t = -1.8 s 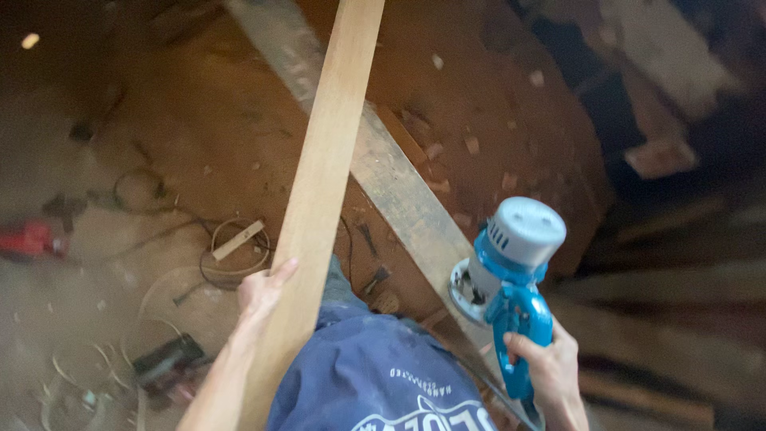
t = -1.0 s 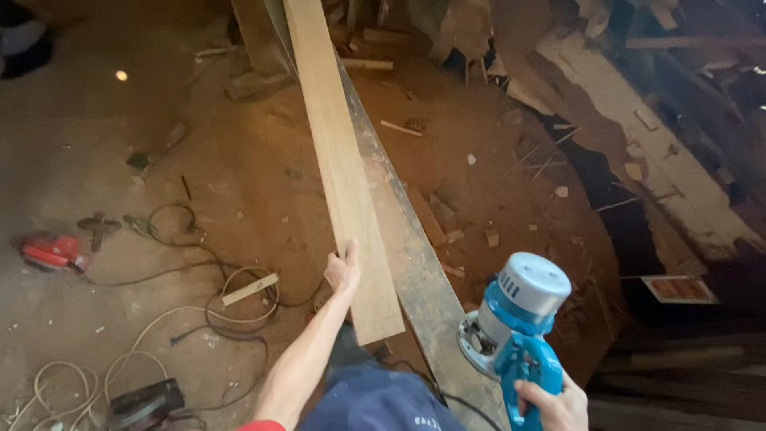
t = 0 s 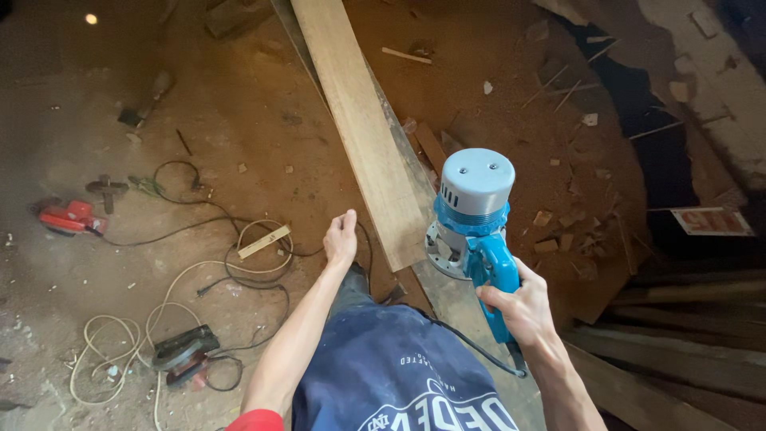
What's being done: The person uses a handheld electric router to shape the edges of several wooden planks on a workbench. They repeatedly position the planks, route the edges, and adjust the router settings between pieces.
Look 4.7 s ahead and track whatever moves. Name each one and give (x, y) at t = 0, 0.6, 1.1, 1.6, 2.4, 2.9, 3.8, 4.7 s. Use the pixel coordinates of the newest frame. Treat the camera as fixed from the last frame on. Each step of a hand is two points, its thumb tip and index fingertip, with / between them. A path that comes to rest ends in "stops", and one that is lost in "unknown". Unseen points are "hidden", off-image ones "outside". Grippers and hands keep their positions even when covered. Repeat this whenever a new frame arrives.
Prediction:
blue and silver electric router: (474, 223) (411, 139) (401, 130) (383, 121) (378, 99) (400, 107) (526, 205) (509, 196)
long pale yellow wooden plank: (357, 120) (334, 76) (321, 61) (320, 55) (322, 60) (325, 57) (310, 74) (312, 72)
left hand: (350, 212)/(346, 216) (334, 146)/(325, 143) (354, 131)/(312, 121) (342, 129)/(314, 126) (331, 133)/(318, 130) (332, 137)/(321, 132) (344, 165)/(324, 133) (369, 173)/(324, 146)
right hand: (479, 291)/(483, 274) (414, 207)/(423, 197) (406, 192)/(411, 188) (393, 187)/(399, 183) (388, 166)/(386, 150) (406, 171)/(414, 152) (513, 250)/(525, 235) (501, 246)/(509, 233)

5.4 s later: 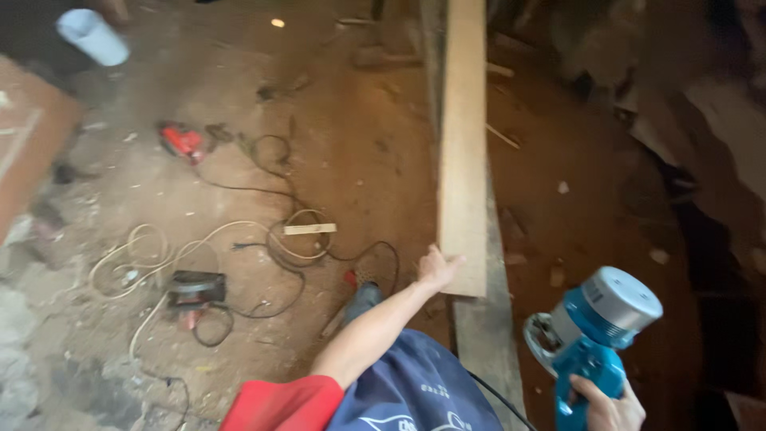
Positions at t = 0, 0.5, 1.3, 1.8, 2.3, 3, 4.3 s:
blue and silver electric router: (594, 335) (601, 379) (475, 255) (307, 230) (298, 149) (335, 26) (292, 30)
long pale yellow wooden plank: (464, 138) (457, 230) (453, 165) stops
left hand: (463, 257)/(431, 243) (450, 356)/(430, 336) (361, 268)/(368, 263) (224, 231)/(267, 230) (269, 200)/(301, 204) (338, 31)/(350, 34) (319, 101)/(294, 110)
right hand: (574, 378)/(590, 356) outside (479, 346)/(493, 305) (335, 280)/(312, 248) (328, 184)/(312, 162) (355, 54)/(353, 32) (300, 36)/(295, 34)

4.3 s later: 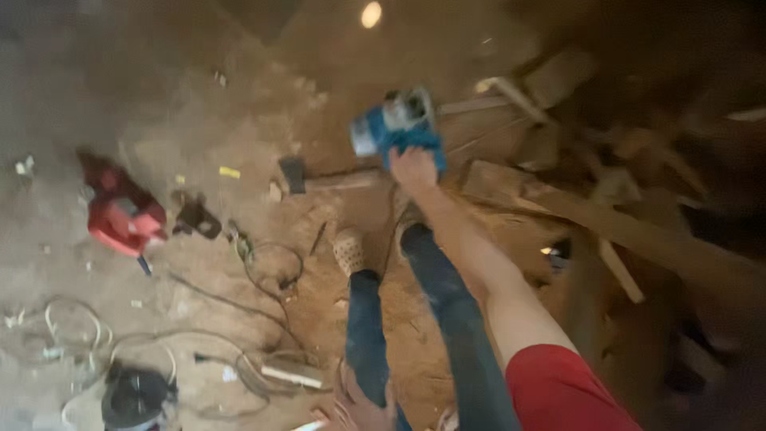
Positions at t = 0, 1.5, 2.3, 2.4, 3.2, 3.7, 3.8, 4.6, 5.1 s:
blue and silver electric router: (399, 129) (413, 187) stops
left hand: (387, 377)/(346, 364) (136, 163)/(167, 150) outside/(2, 223) outside/(12, 224) outside/(453, 426) outside outside outside outside
right hand: (405, 164)/(400, 148) outside outside outside outside outside outside outside outside

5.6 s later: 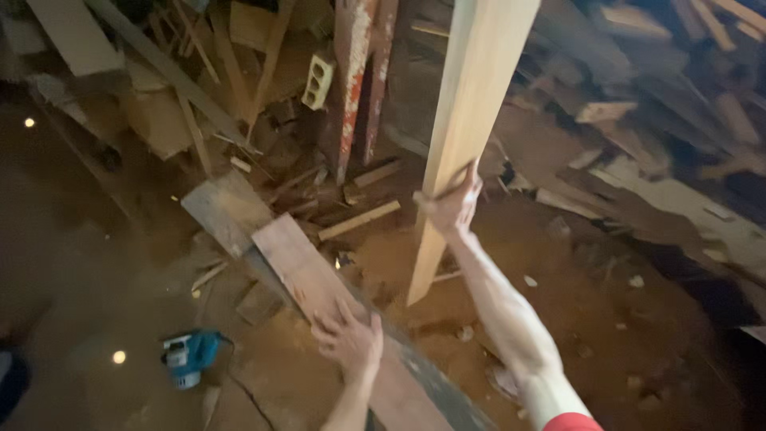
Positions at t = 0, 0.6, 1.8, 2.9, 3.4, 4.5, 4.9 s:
long pale yellow wooden plank: (467, 120) (365, 99) (474, 399) stops
shorter reddish-brown wooden plank: (347, 335) (327, 296) (376, 350) (382, 335) (402, 351) (396, 350) (390, 335)
left hand: (376, 315)/(337, 300) (384, 315)/(340, 291) (422, 393)/(390, 367) outside outside outside outside
right hand: (421, 195)/(486, 158) (345, 157)/(395, 130) (428, 421)/(425, 385) outside/(415, 400) outside/(430, 388) outside/(431, 422) outside/(427, 422)

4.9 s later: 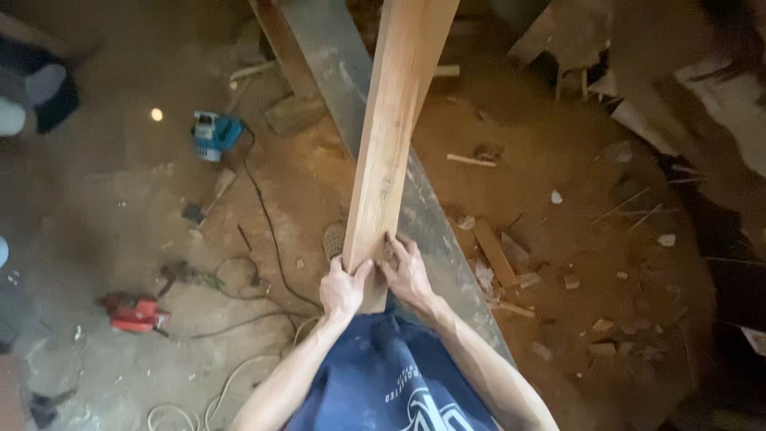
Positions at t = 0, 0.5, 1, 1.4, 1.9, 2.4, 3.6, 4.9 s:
blue and silver electric router: (217, 134) (217, 134) (217, 134) (217, 134) (217, 134) (217, 134) (109, 114) (480, 169)
shorter reddish-brown wooden plank: (389, 144) (439, 170) (438, 198) (401, 214) (382, 196) (403, 172) hidden (387, 182)
left hand: (370, 261)/(344, 258) (313, 229)/(300, 206) (294, 180)/(300, 143) (406, 219)/(377, 203) (344, 237)/(335, 229) (234, 252)/(228, 245) (213, 293)/(218, 299) (433, 204)/(376, 178)
right hand: (381, 262)/(390, 233) (425, 205)/(440, 177) (455, 209)/(467, 188) (422, 216)/(425, 215) (395, 221)/(412, 195) (268, 229)/(263, 208) (230, 194)/(235, 184) (476, 246)/(496, 221)

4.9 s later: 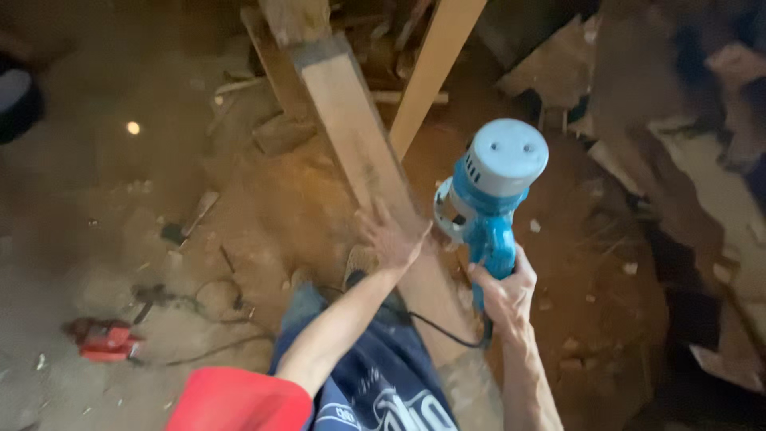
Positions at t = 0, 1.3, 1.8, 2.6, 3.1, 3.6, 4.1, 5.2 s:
blue and silver electric router: (488, 198) (377, 46) (375, 59) (419, 116) (422, 162) (444, 194) (453, 220) (444, 242)
shorter reddish-brown wooden plank: (385, 206) (382, 209) (388, 209) (391, 192) (389, 197) (385, 186) (385, 178) (373, 151)
left hand: (428, 228)/(375, 202) (364, 190)/(336, 177) (367, 188)/(341, 174) (381, 210)/(364, 187) (382, 217)/(364, 197) (369, 197)/(356, 183) (401, 212)/(358, 190) (375, 220)/(359, 188)
right hand: (472, 267)/(490, 245) (386, 117)/(395, 110) (381, 131)/(390, 116) (414, 191)/(421, 180) (425, 234)/(430, 220) (435, 274)/(442, 263) (449, 300)/(455, 286) (464, 317)/(466, 303)

